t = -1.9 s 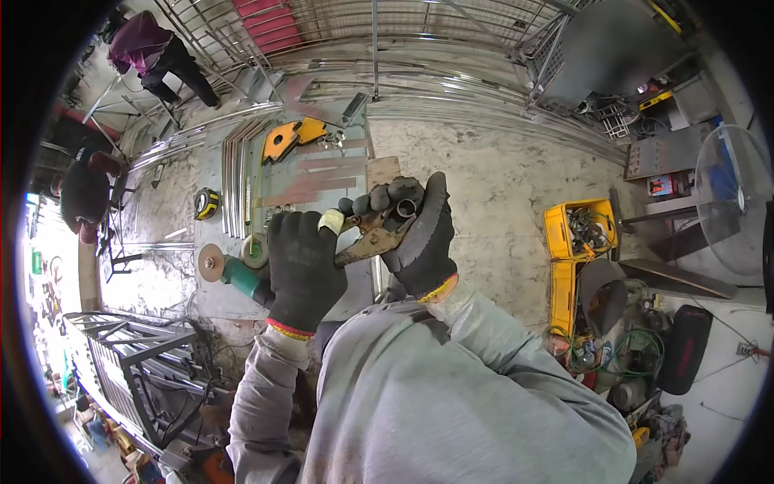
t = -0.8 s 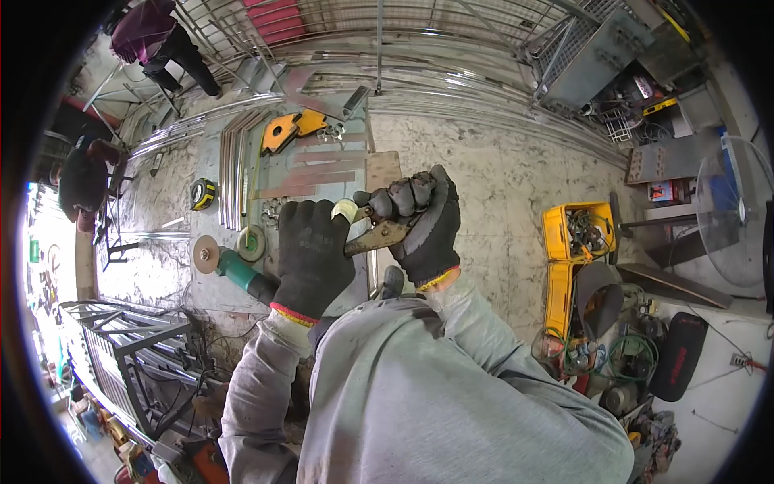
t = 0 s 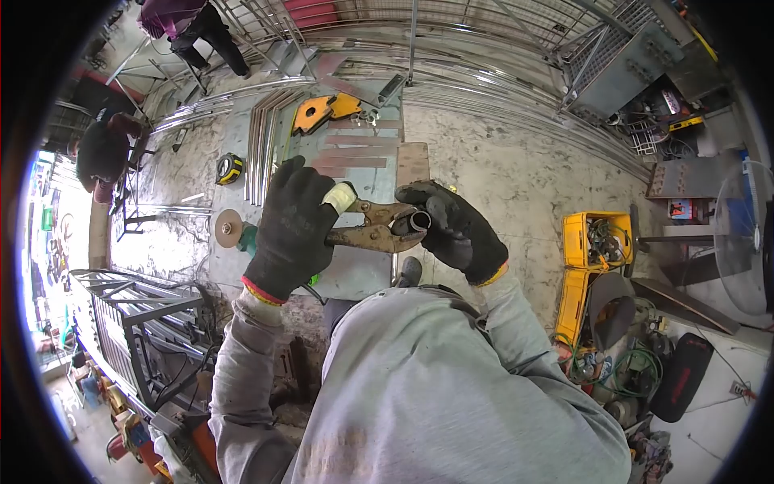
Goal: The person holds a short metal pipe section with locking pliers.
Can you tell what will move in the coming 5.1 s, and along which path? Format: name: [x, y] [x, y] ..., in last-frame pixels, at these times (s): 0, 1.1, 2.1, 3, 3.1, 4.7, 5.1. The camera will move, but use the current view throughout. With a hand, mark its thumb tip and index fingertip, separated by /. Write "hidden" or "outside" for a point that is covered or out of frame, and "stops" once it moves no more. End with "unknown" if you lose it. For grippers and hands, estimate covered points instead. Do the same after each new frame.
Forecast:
rusty locking pliers: [374, 230] [372, 229] [371, 234] [363, 257] [355, 263] [253, 346] [244, 351]
short steel pipe section: [418, 221] [411, 216] [411, 224] [399, 240] [406, 235] hidden hidden
left hand: [325, 225]/[344, 194] [323, 223]/[345, 192] [322, 236]/[342, 204] [324, 262]/[338, 234] [321, 275]/[330, 245] [261, 364]/[261, 353] [260, 373]/[265, 359]
right hand: [427, 213]/[400, 186] [435, 209]/[406, 196] [434, 215]/[401, 210] [406, 235]/[395, 226] [408, 233]/[399, 226] [331, 191]/[332, 180] [313, 198]/[308, 180]

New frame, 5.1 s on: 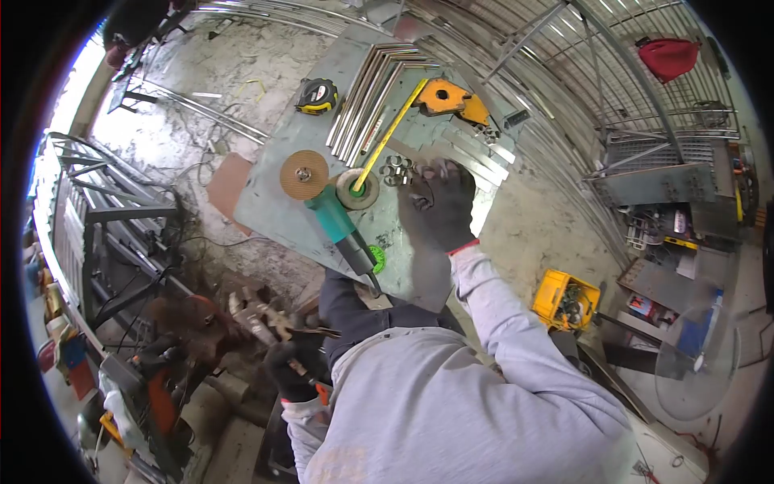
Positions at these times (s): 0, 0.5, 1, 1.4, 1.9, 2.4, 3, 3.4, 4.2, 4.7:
rusty locking pliers: [264, 322] [379, 299] [485, 311] [489, 311] [478, 308] [470, 296] [484, 299] [507, 300] [507, 294] [506, 293]
short steel pipe section: [422, 202] [451, 233] [524, 298] [517, 300] [507, 303] [502, 293] [509, 296] [529, 292] hidden hidden
left hand: [282, 353]/[289, 336] [382, 337]/[378, 299] [454, 313]/[488, 280] [453, 307]/[494, 277] [446, 297]/[471, 279] [432, 284]/[461, 264] [454, 287]/[475, 272] [471, 291]/[487, 276] stops
right hand: [420, 191]/[427, 171] [455, 233]/[449, 219] [527, 296]/[522, 285] [514, 302]/[517, 290] [532, 287]/[492, 299] [516, 291]/[507, 301] [545, 267]/[509, 258] [560, 267]/[541, 282] [566, 264]/[544, 289] [565, 262]/[543, 287]

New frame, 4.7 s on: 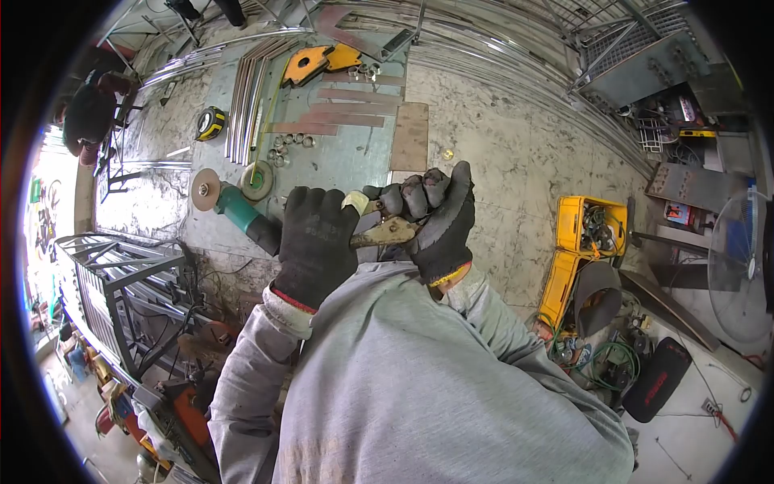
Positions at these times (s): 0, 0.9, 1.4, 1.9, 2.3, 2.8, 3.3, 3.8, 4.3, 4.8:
rusty locking pliers: [387, 226] [348, 238] [332, 228] [339, 230] [341, 228] [338, 229] [334, 233] [338, 233] [395, 202] [410, 204]
short steel pipe section: hidden [388, 236] [396, 209] [386, 196] [380, 214] [378, 216] [377, 225] [379, 223] [430, 177] [446, 178]
left hand: [349, 233]/[353, 214] [309, 222]/[322, 202] [300, 240]/[309, 207] [303, 238]/[307, 205] [301, 218]/[311, 197] [292, 217]/[309, 194] [286, 220]/[309, 195] [293, 230]/[308, 201] [346, 219]/[352, 191] [365, 215]/[368, 187]
right hand: [472, 160]/[441, 202] [390, 225]/[364, 203] [411, 197]/[391, 196] [401, 187]/[372, 181] [408, 193]/[371, 189] [396, 197]/[370, 195] [387, 212]/[367, 203] [385, 215]/[369, 204] [475, 164]/[412, 151] [480, 152]/[442, 170]

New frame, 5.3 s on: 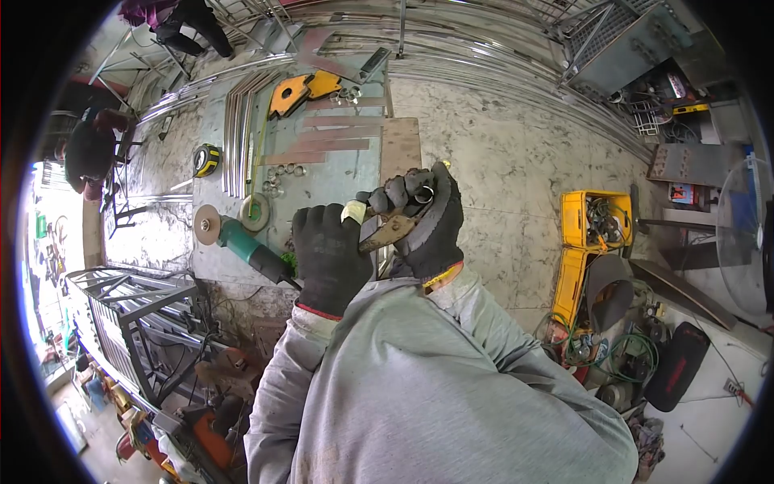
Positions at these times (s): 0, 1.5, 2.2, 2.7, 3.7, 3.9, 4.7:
rusty locking pliers: [391, 225] [325, 242] [334, 255] [332, 254] [330, 248] [331, 247] [341, 239]
short steel pipe section: [423, 195] [390, 208] [371, 241] [375, 240] [369, 239] [371, 235] [379, 221]
left hand: [356, 241]/[354, 217] [293, 255]/[300, 221] [295, 246]/[304, 222] [291, 240]/[304, 219] [285, 243]/[304, 214] [286, 242]/[303, 214] [296, 251]/[305, 215]
right hand: [441, 164]/[416, 192] [401, 199]/[378, 199] [380, 221]/[353, 227] [379, 218]/[351, 225] [376, 219]/[387, 249] [379, 209]/[356, 239] [396, 187]/[354, 211]

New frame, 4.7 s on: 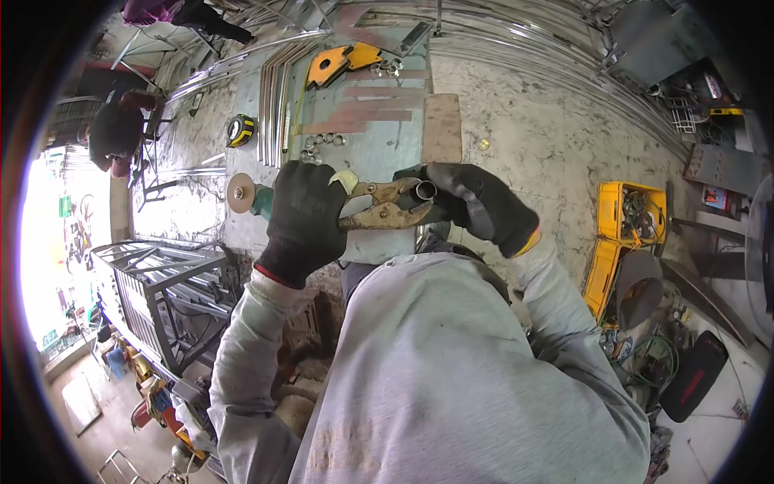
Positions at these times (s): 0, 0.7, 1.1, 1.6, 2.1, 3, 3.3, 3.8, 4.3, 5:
rusty locking pliers: [383, 208] [428, 197] [431, 194] [431, 197] [430, 197] [387, 212] [390, 208] [373, 202] [380, 214] [383, 212]
short steel pipe section: [424, 191] [465, 166] [473, 163] hidden hidden [431, 200] [427, 199] [442, 169] [435, 193] [424, 201]
left hand: [335, 219]/[347, 182] [387, 209]/[389, 181] [391, 206]/[393, 181] [395, 209]/[394, 184] [392, 212]/[391, 186] [336, 210]/[351, 181] [337, 208]/[354, 179] [328, 215]/[342, 172] [331, 204]/[347, 175] [332, 203]/[351, 177]
right hand: [445, 156]/[398, 180] [513, 136]/[460, 161] [511, 128]/[472, 165] [496, 125]/[475, 169] [495, 127]/[477, 166] [432, 188]/[416, 170] [424, 200]/[418, 178] [464, 160]/[437, 152] [455, 178]/[414, 170] [436, 182]/[405, 183]

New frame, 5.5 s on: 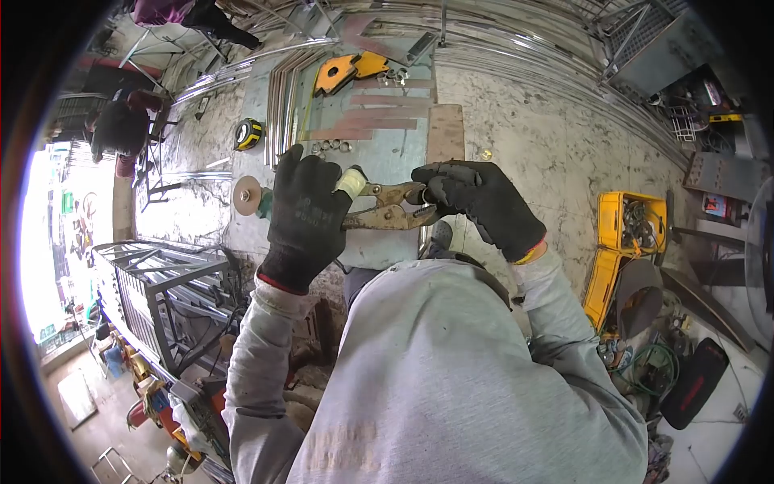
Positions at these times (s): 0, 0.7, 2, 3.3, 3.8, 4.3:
rusty locking pliers: [389, 209] [388, 210] [438, 196] [406, 206] [336, 226] [311, 229]
short steel pipe section: [424, 196] [426, 195] [474, 159] [435, 190] [432, 240] [406, 184]
left hand: [336, 212]/[354, 179] [339, 217]/[354, 183] [411, 214]/[407, 176] [360, 217]/[368, 176] [325, 249]/[321, 222] [341, 262]/[326, 231]
right hand: [434, 183]/[415, 179] [435, 181]/[418, 178] [510, 137]/[465, 149] [474, 156]/[434, 157] [437, 212]/[417, 231] [425, 187]/[393, 165]

